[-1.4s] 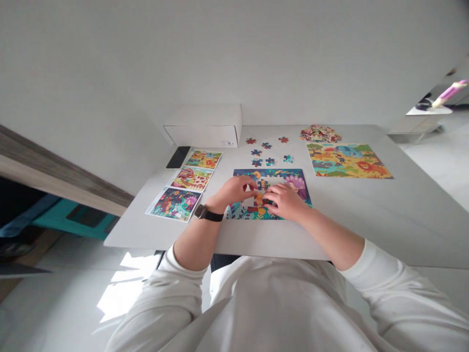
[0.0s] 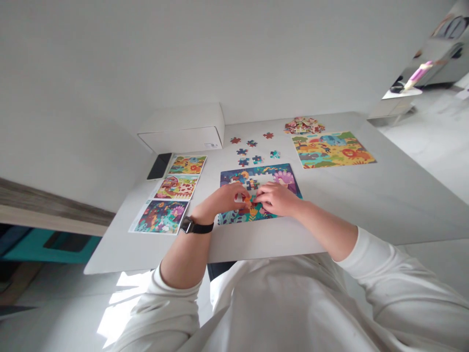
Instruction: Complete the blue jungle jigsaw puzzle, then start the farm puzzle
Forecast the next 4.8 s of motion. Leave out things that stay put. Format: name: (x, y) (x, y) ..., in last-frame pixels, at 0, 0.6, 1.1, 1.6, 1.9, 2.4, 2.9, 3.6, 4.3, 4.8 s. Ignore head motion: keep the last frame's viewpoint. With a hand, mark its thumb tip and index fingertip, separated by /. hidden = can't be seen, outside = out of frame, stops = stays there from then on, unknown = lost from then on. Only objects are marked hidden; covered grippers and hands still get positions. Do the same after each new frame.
brown and navy puzzle piece: (239, 182) (239, 182) (239, 182) (239, 182) (239, 182) (240, 183) (246, 187) (246, 189) stops
left hand: (249, 205)/(249, 200) (250, 205)/(250, 202) (229, 178)/(233, 174) (233, 184)/(236, 178) (232, 186)/(237, 178) (237, 187)/(243, 176) (240, 191)/(252, 184) (243, 193)/(250, 187) (243, 192)/(247, 182) (244, 197)/(247, 187)
right hand: (262, 201)/(254, 205) (266, 198)/(256, 202) (266, 199)/(255, 204) (262, 194)/(256, 193) (268, 190)/(263, 189) (268, 191)/(263, 189) (268, 191)/(263, 189) (267, 191)/(262, 188) (259, 200)/(252, 200) (257, 205)/(251, 201)

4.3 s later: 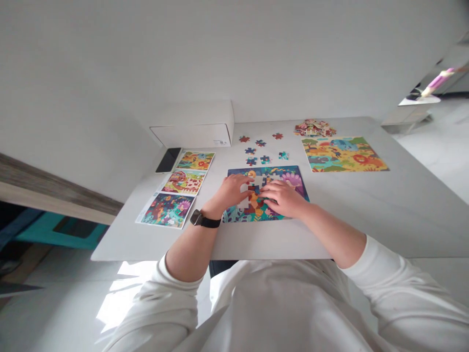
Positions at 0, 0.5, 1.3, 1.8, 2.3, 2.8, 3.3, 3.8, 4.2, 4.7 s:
dark blue puzzle piece: (250, 151) (250, 151) (250, 151) (250, 151) (250, 151) (249, 150) (254, 147) (267, 174) (262, 175) (257, 176)
left hand: (249, 191)/(254, 182) (250, 196)/(254, 186) (241, 176)/(247, 171) (237, 174)/(241, 167) (232, 175)/(237, 162) (231, 174)/(232, 160) (229, 172)/(230, 158) (241, 173)/(244, 167) (259, 183)/(255, 176) (248, 173)/(250, 172)
right hand: (265, 201)/(258, 199) (263, 205)/(256, 201) (266, 194)/(260, 197) (293, 168)/(286, 170) (281, 154)/(277, 154) (249, 157)/(253, 153) (260, 150)/(257, 146) (272, 173)/(272, 168) (265, 179)/(272, 176) (267, 181)/(266, 173)

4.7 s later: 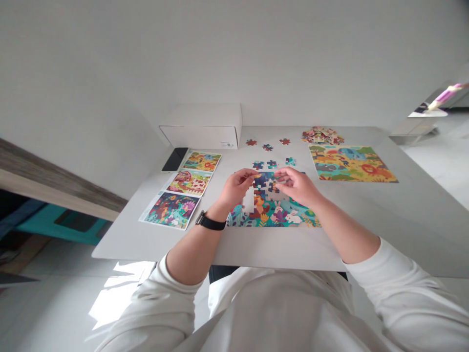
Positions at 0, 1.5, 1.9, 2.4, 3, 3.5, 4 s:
left hand: (256, 177)/(257, 176) (252, 191)/(258, 189) (253, 193)/(260, 191) (251, 193)/(260, 192) (250, 193)/(261, 190) (249, 191)/(262, 182) (245, 182)/(253, 175)
right hand: (274, 186)/(273, 178) (266, 190)/(261, 188) (267, 189)/(262, 189) (268, 190)/(263, 189) (267, 190)/(261, 190) (267, 184)/(263, 185) (308, 158)/(303, 160)

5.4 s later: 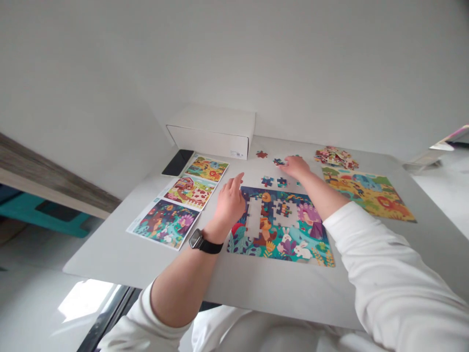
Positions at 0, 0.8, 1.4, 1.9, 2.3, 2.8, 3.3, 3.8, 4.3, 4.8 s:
dark multicolored puzzle piece: (278, 161) (272, 163) (271, 164) (277, 181) (274, 199) (263, 197) (259, 198) (257, 200) stops
left hand: (237, 194)/(244, 175) (238, 188)/(237, 169) (240, 188)/(239, 170) (240, 187)/(241, 171) (243, 187)/(246, 179) (255, 195)/(253, 191) (248, 198)/(250, 196) (243, 193)/(245, 189) (246, 199)/(248, 195) (248, 203)/(251, 197)
right hand: (279, 167)/(284, 162) (272, 166)/(273, 158) (270, 168)/(273, 160) (277, 187)/(271, 177) (276, 205)/(266, 192) (274, 202)/(271, 187) (276, 200)/(270, 196) (274, 201)/(268, 199) (267, 210)/(256, 208) (267, 211)/(256, 210)

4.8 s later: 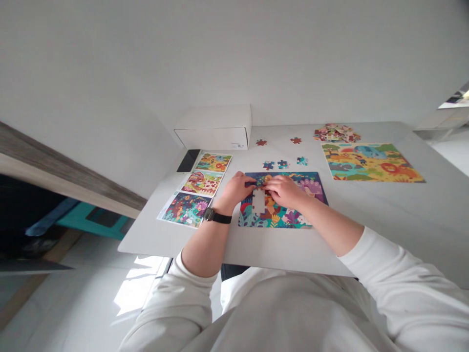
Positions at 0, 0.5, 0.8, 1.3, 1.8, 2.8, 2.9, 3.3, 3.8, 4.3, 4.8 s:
reddish brown puzzle piece: (296, 140) (296, 140) (296, 140) (296, 140) (296, 140) (296, 140) (296, 140) (296, 140) (293, 142) (276, 180) (268, 192)
left hand: (253, 186)/(254, 181) (249, 182)/(253, 179) (250, 182)/(251, 177) (256, 187)/(257, 181) (251, 179)/(254, 176) (249, 178)/(254, 173) (249, 178)/(254, 173) (249, 177)/(253, 172) (248, 175)/(251, 169) (249, 172)/(251, 169) (266, 186)/(258, 192)
right hand: (270, 191)/(260, 191) (273, 189)/(261, 188) (275, 188)/(264, 188) (275, 189)/(264, 187) (276, 188)/(264, 185) (316, 153)/(314, 149) (314, 151)/(313, 147) (296, 145)/(301, 139) (294, 145)/(297, 139) (282, 185)/(277, 175) (275, 199)/(267, 187)

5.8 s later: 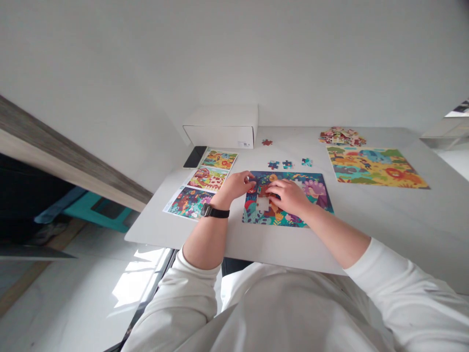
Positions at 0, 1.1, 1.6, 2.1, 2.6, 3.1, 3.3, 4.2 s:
left hand: (253, 183)/(253, 180) (258, 190)/(256, 185) (255, 187)/(257, 184) (259, 195)/(257, 184) (247, 174)/(254, 175) (249, 172)/(252, 169) (249, 172)/(251, 166) (249, 169)/(248, 162)
right hand: (270, 197)/(265, 194) (270, 198)/(264, 195) (277, 194)/(268, 194) (278, 196)/(268, 196) (302, 170)/(294, 167) (295, 155)/(293, 151) (282, 154)/(281, 149) (269, 150)/(271, 143)

